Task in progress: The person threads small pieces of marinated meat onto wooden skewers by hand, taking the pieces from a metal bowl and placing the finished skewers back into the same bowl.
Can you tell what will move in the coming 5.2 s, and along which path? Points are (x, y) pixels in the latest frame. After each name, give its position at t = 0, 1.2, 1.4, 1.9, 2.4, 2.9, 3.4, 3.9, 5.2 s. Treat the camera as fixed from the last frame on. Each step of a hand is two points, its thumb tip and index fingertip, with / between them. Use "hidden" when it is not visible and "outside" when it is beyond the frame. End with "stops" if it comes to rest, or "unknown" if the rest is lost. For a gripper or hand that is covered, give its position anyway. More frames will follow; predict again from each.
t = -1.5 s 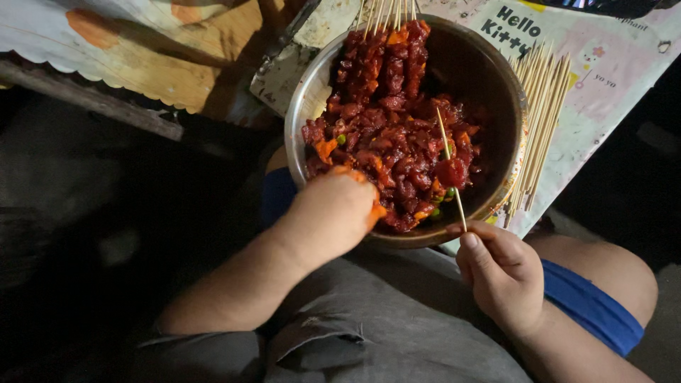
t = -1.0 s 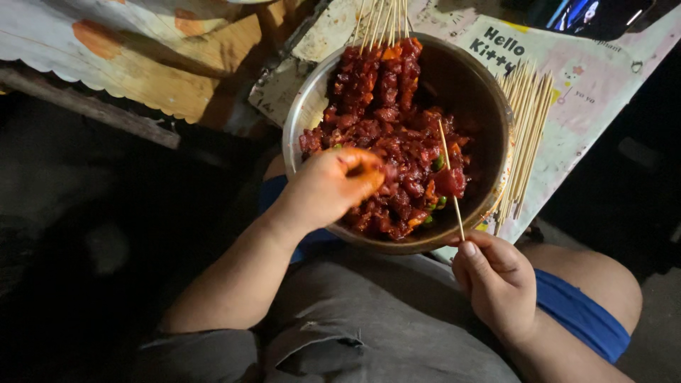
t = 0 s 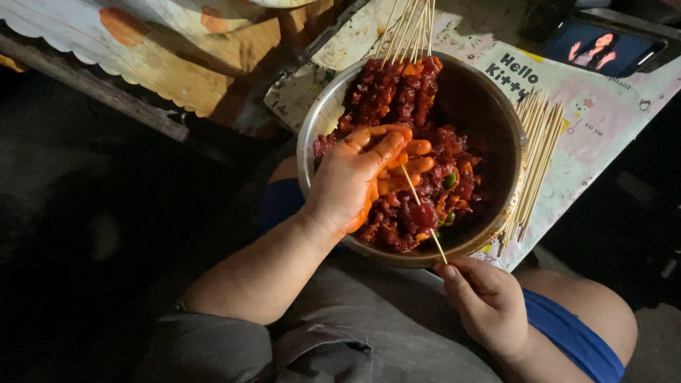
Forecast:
wooden skewer: (422, 215) (428, 211) (428, 208) (431, 207) (436, 208) (434, 206) (434, 204) stops
red meat piece with orange fat: (392, 149) (412, 158) (413, 159) (420, 158) (427, 164) (427, 166) (424, 161) (426, 158) (430, 158)
left hand: (391, 134)/(408, 132) (411, 148)/(419, 144) (407, 143)/(415, 142) (410, 138)/(421, 138) (422, 146)/(432, 146) (422, 151)/(432, 153) (419, 147)/(429, 148) (422, 142)/(430, 142) (420, 139)/(445, 152)
right hand: (450, 273)/(436, 269) (450, 268)/(443, 259) (454, 269)/(445, 260) (454, 263)/(447, 255) (465, 264)/(452, 260) (465, 261)/(449, 257) (462, 259)/(448, 257) (465, 253)/(451, 259) (461, 253)/(449, 259)

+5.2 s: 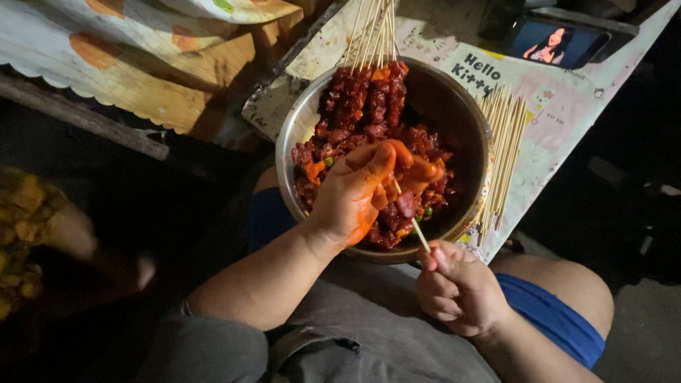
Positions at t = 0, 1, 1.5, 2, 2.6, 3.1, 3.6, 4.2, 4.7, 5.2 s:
wooden skewer: (406, 204) (418, 208) (411, 210) (418, 207) (415, 205) (415, 204) (416, 202) (412, 202) (413, 200) (432, 200)
red meat piece with orange fat: (393, 168) (400, 172) (398, 176) (407, 175) (400, 176) (402, 175) (405, 173) (401, 170) (398, 163) (419, 153)
left hand: (381, 150)/(406, 161) (393, 156)/(414, 166) (387, 160)/(413, 169) (396, 159)/(421, 170) (392, 160)/(416, 167) (396, 163)/(423, 167) (397, 160)/(422, 162) (398, 161)/(424, 167) (413, 181)/(434, 183) (418, 179)/(445, 175)
right hand: (438, 254)/(427, 261) (455, 261)/(446, 269) (439, 255)/(427, 255) (451, 250)/(442, 260) (443, 263)/(437, 250) (443, 257)/(424, 254) (444, 261)/(447, 252) (432, 257)/(440, 249) (436, 261)/(433, 251) (448, 262)/(442, 251)

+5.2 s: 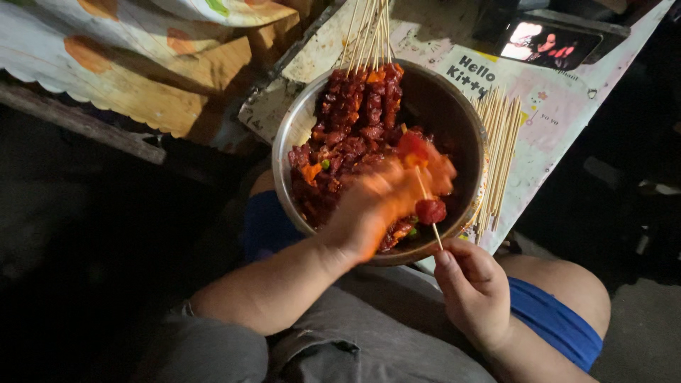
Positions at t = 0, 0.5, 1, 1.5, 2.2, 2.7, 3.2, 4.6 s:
wooden skewer: (427, 198) (414, 202) (418, 186) (435, 187) (440, 187) (441, 190) (425, 196) (403, 204)
red meat piece with orange fat: (414, 150) (401, 159) (421, 185) (436, 186) (442, 190) (443, 193) (428, 197) (407, 207)
dark red meat piece: hidden hidden hidden hidden hidden (374, 194) (359, 159) (370, 153)
left hand: (413, 176)/(440, 172) (393, 148)/(413, 150) (417, 180)/(437, 172) (377, 157)/(382, 130) (376, 213)/(374, 212) (381, 202)/(384, 195) (370, 159)/(378, 151) (352, 143)/(374, 141)
right hand: (443, 260)/(437, 249) (428, 260)/(431, 250) (435, 250)/(435, 246) (451, 252)/(449, 242) (456, 256)/(453, 248) (457, 259)/(453, 248) (447, 260)/(443, 248) (430, 260)/(428, 250)

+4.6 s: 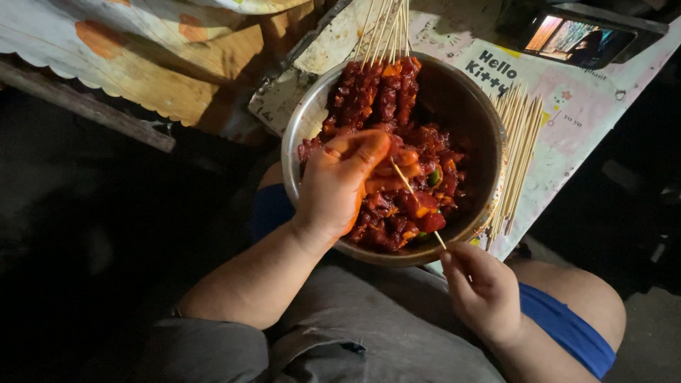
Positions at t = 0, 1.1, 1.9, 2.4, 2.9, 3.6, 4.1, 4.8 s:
wooden skewer: (418, 202) (423, 205) (418, 203) (413, 206) (414, 209) (446, 188) (456, 188) (443, 192)
red meat piece with orange fat: (422, 205) (427, 209) (423, 211) (421, 216) (422, 216) (451, 193) (460, 195) (449, 198)
dark red meat piece: (389, 149) (397, 160) (403, 162) (398, 171) (412, 192) (442, 171) (452, 172) (440, 178)
left hand: (372, 137)/(394, 136) (387, 153)/(401, 145) (383, 148)/(393, 139) (394, 170)/(398, 159) (405, 189)/(413, 175) (387, 151)/(389, 136) (391, 208)/(395, 207) (398, 154)/(404, 142)
right hand: (445, 261)/(443, 250) (448, 263)/(447, 251) (444, 264)/(439, 252) (445, 268)/(440, 256) (445, 270)/(441, 257) (466, 255)/(462, 245) (471, 259)/(465, 249) (464, 262)/(458, 250)

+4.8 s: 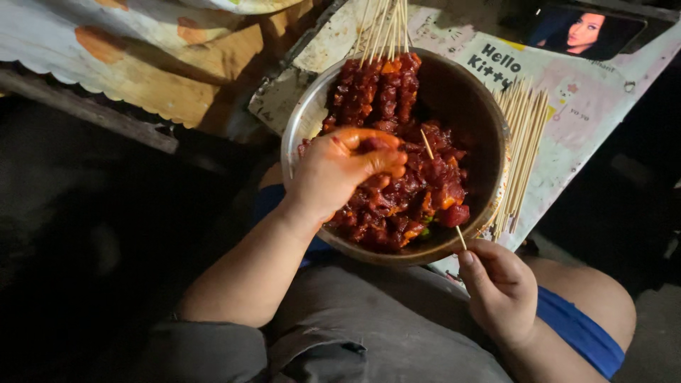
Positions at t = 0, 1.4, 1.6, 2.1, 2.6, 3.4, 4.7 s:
wooden skewer: (444, 188) (419, 203) (419, 202) (421, 205) (428, 198) (429, 195) (424, 67)
red meat piece with orange fat: (450, 195) (427, 212) (425, 211) (427, 213) (437, 201) (436, 201) hidden
dark red meat piece: (441, 174) (416, 196) (415, 196) (417, 197) (425, 185) (424, 184) hidden
red marinated meat piece: (381, 152) (389, 163) (389, 165) (402, 172) (411, 157) (412, 159) hidden
left hand: (395, 151)/(402, 138) (390, 158)/(397, 154) (391, 164)/(394, 157) (394, 160)/(407, 164) (430, 200)/(433, 180) (447, 225)/(453, 176) (427, 231)/(432, 181)
right hand: (466, 259)/(460, 247) (447, 263)/(445, 249) (448, 263)/(445, 251) (448, 266)/(444, 255) (454, 260)/(452, 248) (455, 262)/(451, 248) (542, 127)/(555, 126)

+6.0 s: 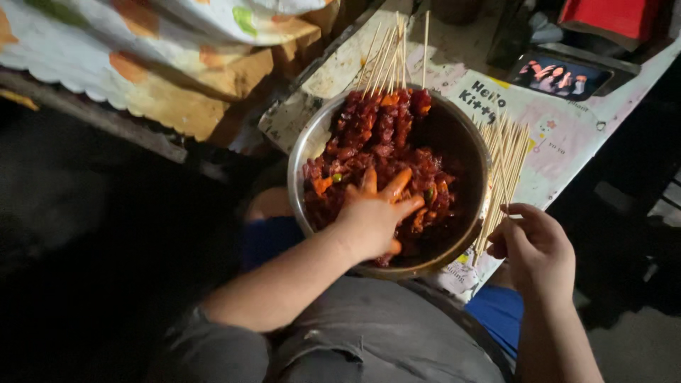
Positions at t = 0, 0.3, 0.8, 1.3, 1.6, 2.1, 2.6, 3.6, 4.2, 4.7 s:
wooden skewer: (504, 181) (502, 190) (479, 190) (441, 221) (435, 212) (427, 218) (429, 214) (426, 216) (420, 221) (422, 222)
small marinated meat piece: hidden hidden hidden hidden hidden hidden (366, 176) (373, 181) (377, 190) (379, 178)
left hand: (392, 251)/(418, 200) (383, 202)/(389, 175) (396, 206)/(421, 192) (368, 187)/(369, 181) (398, 203)/(390, 202) (380, 197)/(380, 189) (361, 192)/(363, 184) (369, 185)/(387, 175) (382, 198)/(390, 190) (380, 184)/(390, 183)
right hand: (508, 223)/(505, 214) (505, 239)/(495, 224) (486, 247)/(474, 240) (458, 273)/(440, 266) (448, 265)/(440, 263) (442, 268)/(432, 265) (446, 265)/(437, 262) (443, 268)/(434, 264) (437, 271)/(429, 265) (433, 274)/(423, 261)

